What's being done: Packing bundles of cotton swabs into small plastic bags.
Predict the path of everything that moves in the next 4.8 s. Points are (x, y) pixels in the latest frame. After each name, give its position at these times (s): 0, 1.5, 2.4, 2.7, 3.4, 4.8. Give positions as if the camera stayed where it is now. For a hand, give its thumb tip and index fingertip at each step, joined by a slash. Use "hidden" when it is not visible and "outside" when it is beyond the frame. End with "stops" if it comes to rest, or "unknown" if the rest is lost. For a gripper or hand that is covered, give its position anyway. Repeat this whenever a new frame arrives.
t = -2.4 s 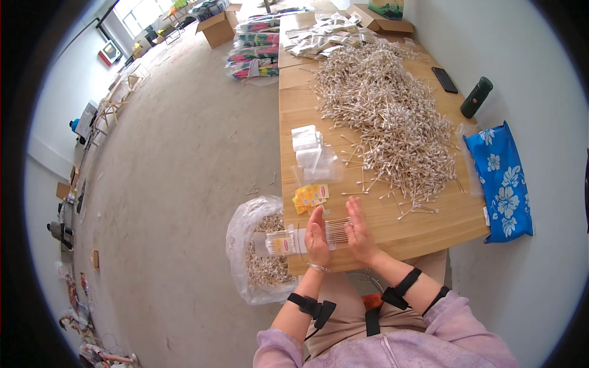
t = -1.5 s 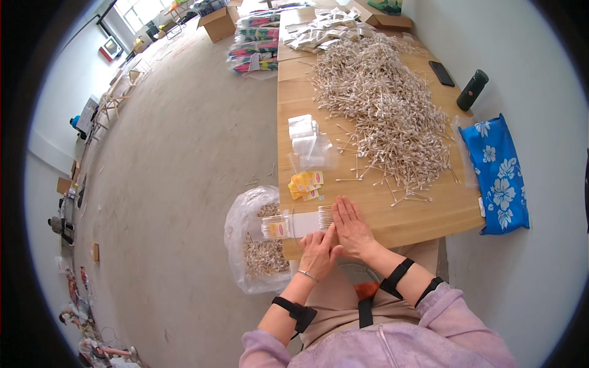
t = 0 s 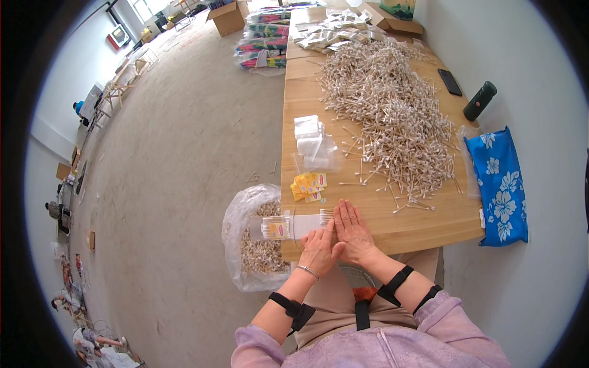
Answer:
bundle of cotton swabs: (329, 218) (332, 222) (326, 225) (320, 227) (311, 228) (298, 228)
left hand: (344, 245)/(330, 219) (331, 235)/(327, 210) (318, 220)/(311, 206) (301, 218)/(302, 205) (301, 218)/(297, 203) (272, 216)/(279, 223)

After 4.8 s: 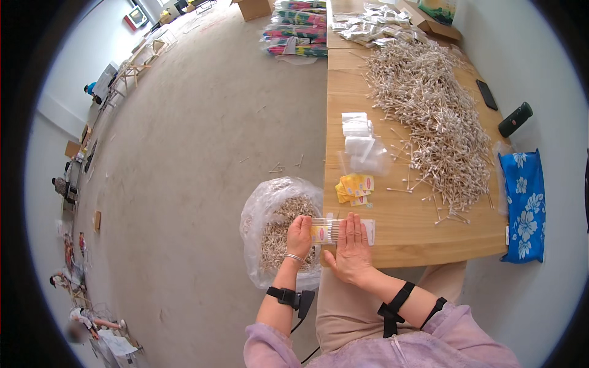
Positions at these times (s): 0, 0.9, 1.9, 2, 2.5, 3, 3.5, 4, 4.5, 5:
small clear plastic bag with yellow label: (323, 232) (326, 232) (317, 232) (319, 231) (310, 223) (309, 227) (315, 231) stops
left hand: (307, 216)/(312, 224) (310, 216)/(313, 223) (300, 216)/(314, 208) (303, 215)/(316, 207) (299, 218)/(301, 225) (288, 217)/(294, 220) (391, 243)/(396, 214) (405, 243)/(407, 214) (402, 230)/(405, 211) (386, 225)/(390, 211)
right hand: (327, 255)/(346, 220) (322, 257)/(340, 221) (323, 233)/(331, 207) (320, 234)/(328, 208) (314, 232)/(314, 210) (442, 209)/(459, 200) (457, 182)/(472, 178) (443, 155)/(452, 147) (436, 158)/(446, 140) (415, 210)/(418, 191)

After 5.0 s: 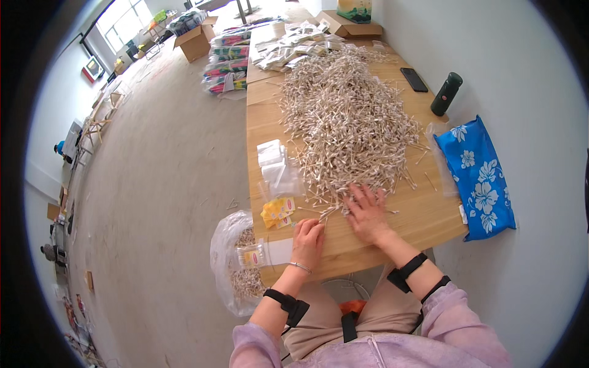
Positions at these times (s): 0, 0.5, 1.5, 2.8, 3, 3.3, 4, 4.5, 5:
bundle of cotton swabs: hidden (322, 226) (320, 240) (320, 245) (317, 246) (314, 241) (322, 241) (315, 242) (322, 238)
left hand: (322, 237)/(322, 223) (319, 235)/(319, 229) (311, 247)/(311, 244) (313, 250)/(312, 244) (311, 250)/(304, 235) (312, 248)/(305, 230) (314, 246)/(313, 243) (313, 245)/(309, 234) (319, 246)/(314, 233)
right hand: (349, 216)/(347, 198) (343, 215)/(337, 206) (333, 220)/(331, 214) (332, 228)/(334, 224) (322, 223)/(321, 217) (322, 227)/(320, 222) (353, 221)/(354, 218) (321, 234)/(321, 232) (347, 204)/(350, 201)

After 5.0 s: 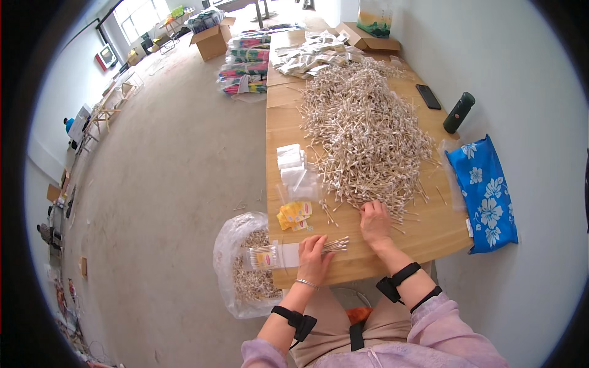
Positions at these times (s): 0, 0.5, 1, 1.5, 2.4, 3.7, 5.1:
left hand: (330, 253)/(326, 239) (331, 256)/(329, 242) (328, 257)/(318, 238) (323, 250)/(312, 235) (299, 243)/(298, 240) (327, 254)/(321, 237) (331, 253)/(329, 235)
right hand: (359, 213)/(362, 210) (337, 217)/(339, 214) (339, 239)/(335, 237) (338, 228)/(335, 227) (308, 253)/(308, 253) (348, 230)/(351, 226) (378, 224)/(380, 222)

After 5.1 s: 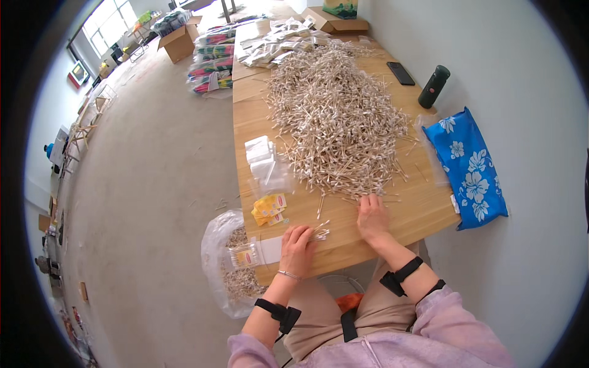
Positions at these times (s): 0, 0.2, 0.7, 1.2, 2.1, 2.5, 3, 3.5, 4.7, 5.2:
bundle of cotton swabs: (318, 235) (319, 236) (310, 237) (303, 240) (306, 243) (308, 241) (309, 245) (309, 240) (304, 244) (314, 237)
left hand: (313, 242)/(308, 224) (311, 244)/(311, 236) (309, 243)/(295, 221) (296, 243)/(289, 225) (287, 239)/(282, 223) (286, 239)/(281, 222) unknown
right hand: (359, 207)/(360, 205) (334, 206)/(340, 201) (322, 225)/(319, 222) (310, 254)/(313, 223) (314, 257)/(313, 226) (317, 267)/(312, 239) (322, 249)/(324, 245) (318, 247)/(315, 223) (305, 257)/(307, 227) (339, 208)/(341, 204)

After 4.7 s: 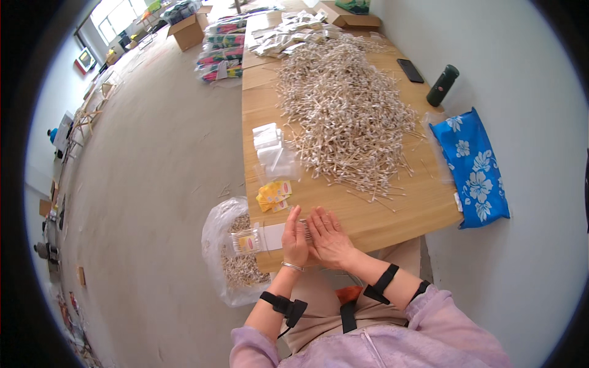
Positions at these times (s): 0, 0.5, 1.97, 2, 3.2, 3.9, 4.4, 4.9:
bundle of cotton swabs: (308, 232) (319, 225) (302, 231) (303, 230) (305, 228) stops
left hand: (307, 225)/(298, 209) (321, 237)/(313, 213) unknown
right hand: (308, 246)/(312, 216) (344, 199)/(347, 195) (308, 247)/(308, 216) (309, 243)/(310, 213) (305, 250)/(314, 212) (309, 247)/(314, 212) (307, 251)/(314, 212) (312, 247)/(313, 213)

